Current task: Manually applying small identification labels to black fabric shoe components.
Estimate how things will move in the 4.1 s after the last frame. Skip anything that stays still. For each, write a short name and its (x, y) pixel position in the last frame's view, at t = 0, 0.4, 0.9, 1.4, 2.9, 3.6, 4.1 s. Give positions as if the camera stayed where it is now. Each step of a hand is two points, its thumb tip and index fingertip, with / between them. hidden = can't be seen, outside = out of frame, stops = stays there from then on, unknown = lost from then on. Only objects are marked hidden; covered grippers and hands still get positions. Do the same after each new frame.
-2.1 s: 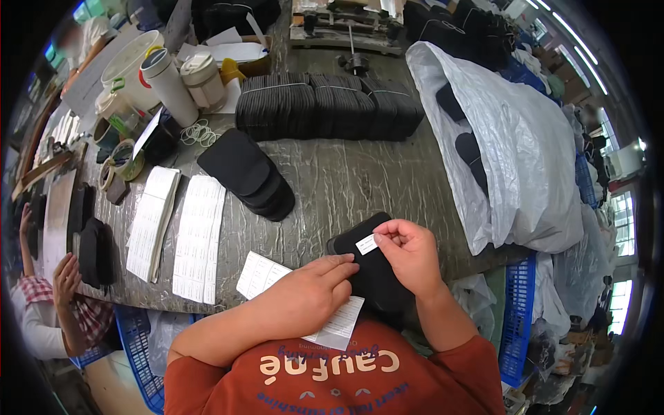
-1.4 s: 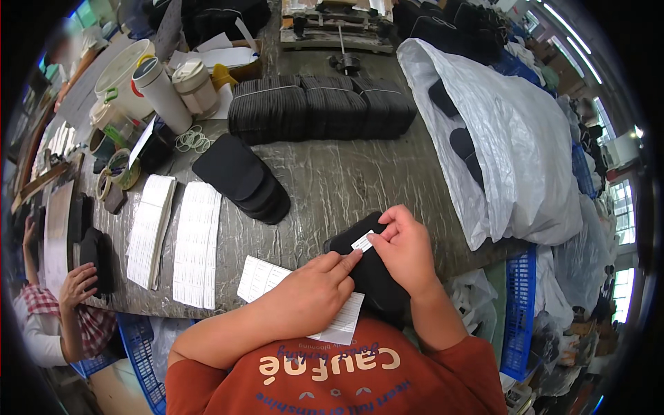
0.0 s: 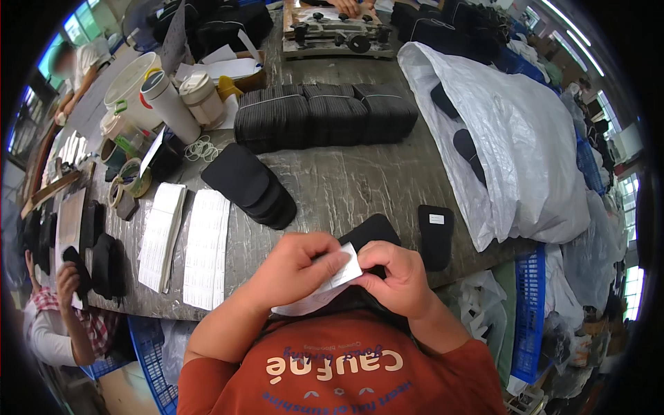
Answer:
white label backing sheet: (324, 282) (322, 304) (315, 316) (295, 301) (324, 292) (345, 322) (347, 323)
small white label: hidden (381, 244) (364, 248) (365, 246) (444, 225) stops
small white label: hidden hidden hidden hidden (349, 271) (368, 244) (367, 248)
left hand: (343, 260)/(335, 264) (327, 277)/(316, 278) (343, 297)/(338, 285) (349, 297)/(344, 286) (339, 258)/(333, 265) (348, 300)/(340, 290) (349, 301)/(341, 292)
right hand: (350, 278)/(359, 266) (387, 253)/(393, 244) (370, 240)/(369, 239) (372, 240)/(380, 220) (355, 274)/(360, 264) (374, 236)/(374, 234) (372, 240)/(373, 239)

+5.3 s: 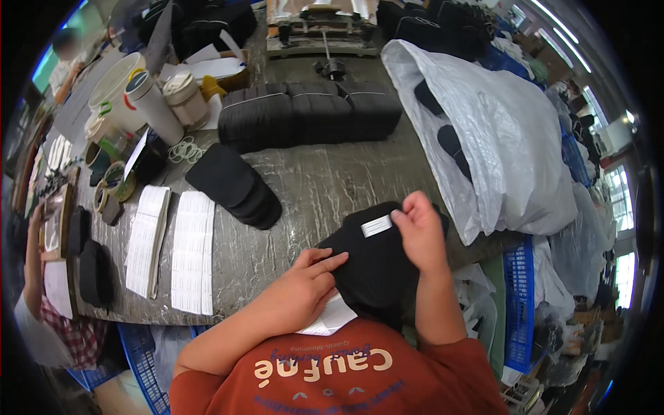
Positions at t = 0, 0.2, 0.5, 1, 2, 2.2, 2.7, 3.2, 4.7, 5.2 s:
white label backing sheet: (330, 315) (331, 297) (333, 283) (332, 283) (334, 283) (333, 281) (295, 308) (294, 301) stops
black fabric shoe piece: (380, 249) (425, 236) (431, 231) stops
small white label: (377, 225) (426, 215) stops
small white label: hidden hidden hidden hidden (336, 271) (361, 243) (355, 248) (354, 247) (352, 247) (355, 242)
left hand: (333, 295)/(328, 288) (327, 270)/(320, 266) (328, 275)/(325, 269) (330, 281)/(331, 268) (319, 283)/(331, 266) (320, 287)/(327, 262) (333, 303)/(334, 290) (337, 302)/(336, 289) (334, 299)/(332, 288) (339, 296)/(335, 285)
right hand: (394, 215)/(403, 211) (428, 210)/(439, 200) (342, 268)/(345, 249) (338, 275)/(333, 251) (342, 269)/(341, 252) (369, 247)/(375, 244) (363, 240)/(362, 242) (362, 240)/(361, 242) (359, 247)/(367, 243) (367, 229)/(381, 219)

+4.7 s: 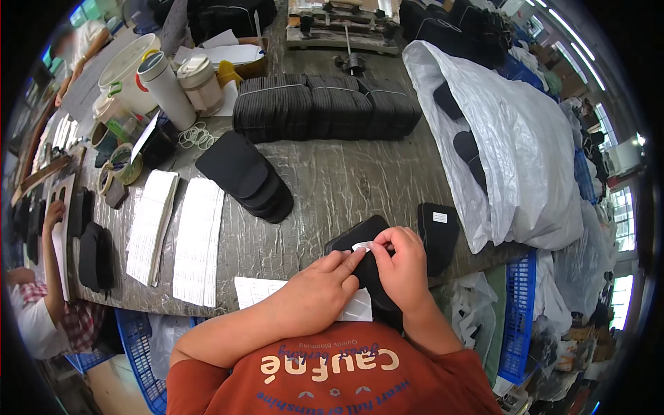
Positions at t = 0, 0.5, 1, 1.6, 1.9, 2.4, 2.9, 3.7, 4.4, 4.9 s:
white label backing sheet: (301, 298) (303, 295) (338, 296) (331, 274) (335, 270) (321, 278) (325, 260) (302, 287) (284, 276) (297, 289)
black fabric shoe piece: (368, 264) (368, 264) (432, 234) (437, 235) stops
black fabric shoe piece: hidden hidden (381, 242) (381, 242) (381, 242) (381, 242) (381, 242) (381, 242) (381, 242) (380, 264)
small white label: (362, 247) (366, 242) (428, 214) stops
left hand: (341, 298)/(339, 287) (346, 296)/(343, 284) (345, 286)/(342, 279) (320, 234)/(318, 214) (311, 231)/(317, 216) (322, 262)/(324, 239) (320, 249)/(307, 253) (346, 300)/(334, 288) (356, 299)/(339, 288) (341, 299)/(337, 288)
right hand: (369, 247)/(377, 244) (379, 229)/(393, 220) (445, 210)/(456, 204) (343, 279)/(355, 244) (350, 266)/(368, 225) (345, 270)/(351, 254) (347, 267)/(356, 254) (373, 240)/(373, 240) (371, 238)/(380, 224) (387, 225)/(399, 223)

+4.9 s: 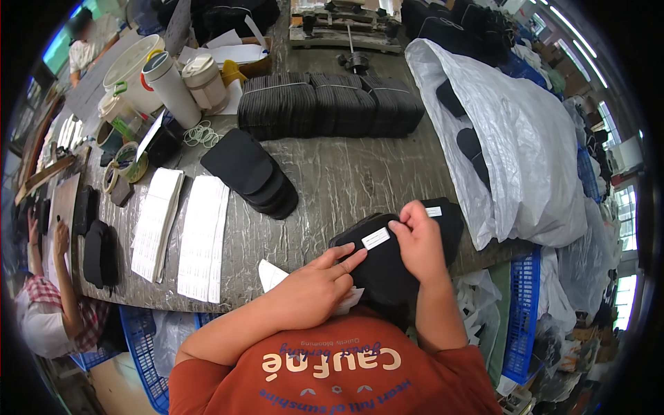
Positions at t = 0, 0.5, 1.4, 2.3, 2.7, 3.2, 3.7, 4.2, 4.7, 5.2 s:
white label backing sheet: (301, 285) (344, 278) (307, 284) (284, 268) (283, 268) (307, 289) (349, 288) (294, 277) (284, 268) (284, 266)
black fabric shoe piece: (384, 259) (440, 233) (440, 233) (440, 233) (440, 233) (440, 233) hidden hidden hidden hidden
black fabric shoe piece: hidden (374, 263) (374, 263) (374, 263) (374, 263) (378, 261) (433, 238) (439, 236) stops
small white label: (376, 238) (433, 218) (433, 218) (433, 218) (433, 218) (433, 218) hidden hidden hidden hidden
small white label: hidden hidden (376, 244) (366, 246) (364, 246) (369, 244) (425, 223) stops
left hand: (345, 295)/(342, 284) (344, 256)/(340, 257) (344, 292)/(335, 283) (353, 294)/(339, 285) (351, 294)/(338, 285) (353, 295)/(341, 289) (350, 272)/(349, 267) (346, 283)/(338, 276) (350, 291)/(337, 284) (353, 289)/(341, 281)
right hand: (392, 221)/(403, 220) (377, 267)/(379, 255) (383, 243)/(386, 244) (374, 241)/(377, 236) (375, 239)/(390, 226) (385, 234)/(394, 230) (443, 215)/(446, 207) (385, 235)/(388, 235) (374, 237)/(376, 237) (375, 237)/(386, 225)

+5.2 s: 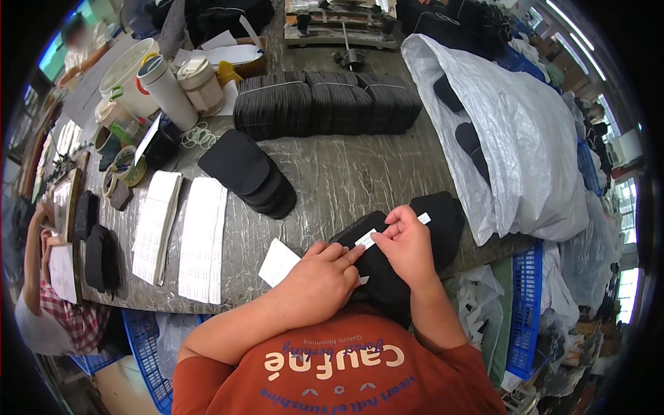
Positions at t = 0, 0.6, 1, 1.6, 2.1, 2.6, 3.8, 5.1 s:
white label backing sheet: (283, 266) (321, 289) (341, 286) (288, 271) (284, 267) (286, 270) (316, 251) (292, 263)
black fabric shoe piece: (376, 259) (417, 241) (438, 229) (438, 229) (438, 229) (438, 229) hidden hidden
black fabric shoe piece: hidden (370, 247) (370, 247) (370, 247) (370, 247) (375, 260) (436, 230) (436, 230)
small white label: (366, 240) (414, 219) (431, 213) (431, 213) (431, 213) (431, 213) hidden hidden
small white label: hidden hidden (357, 256) (364, 243) (364, 242) (365, 240) (429, 212) (429, 212)
left hand: (353, 287)/(340, 279) (345, 284)/(342, 272) (349, 267)/(337, 268) (351, 296)/(332, 286) (353, 293)/(338, 282) (350, 293)/(339, 282) (319, 240)/(303, 245) (347, 289)/(337, 279)
right hand: (373, 234)/(385, 222) (428, 209)/(436, 207) (365, 258)/(372, 254) (370, 234)/(373, 234) (370, 234)/(376, 229) (376, 226)/(388, 220) (366, 242)/(371, 237) (367, 234)/(381, 219)

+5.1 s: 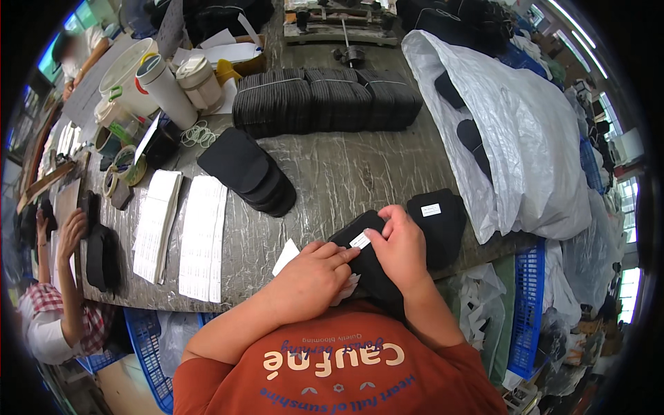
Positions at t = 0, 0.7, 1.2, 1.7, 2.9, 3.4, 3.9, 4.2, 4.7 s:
white label backing sheet: (293, 261) (339, 293) (331, 266) (314, 283) (315, 284) (334, 290) (334, 275) (315, 284) (309, 279)
black fabric shoe piece: (370, 259) (401, 245) (437, 228) (437, 228) (437, 228) hidden hidden hidden hidden
black fabric shoe piece: hidden (366, 257) (366, 257) (366, 257) (374, 258) (390, 242) (431, 220) stops
small white label: (360, 241) (397, 220) (427, 212) (427, 212) (427, 212) hidden hidden hidden hidden
small white label: hidden hidden (363, 249) (359, 242) (365, 236) (389, 215) (426, 198) stops
left hand: (347, 288)/(337, 277) (342, 286)/(352, 263) (325, 253)/(315, 252) (345, 292)/(334, 280) (338, 290)/(336, 281) (337, 286)/(339, 272) (331, 260)/(325, 257) (341, 291)/(333, 280) (346, 288)/(336, 280)
right hand: (368, 232)/(382, 217) (411, 210)/(419, 211) (370, 248)/(377, 246) (364, 234)/(367, 233) (374, 222)/(385, 217) (409, 206)/(416, 211) (363, 251)/(370, 249) (368, 239)/(370, 240) (366, 239)/(368, 239)

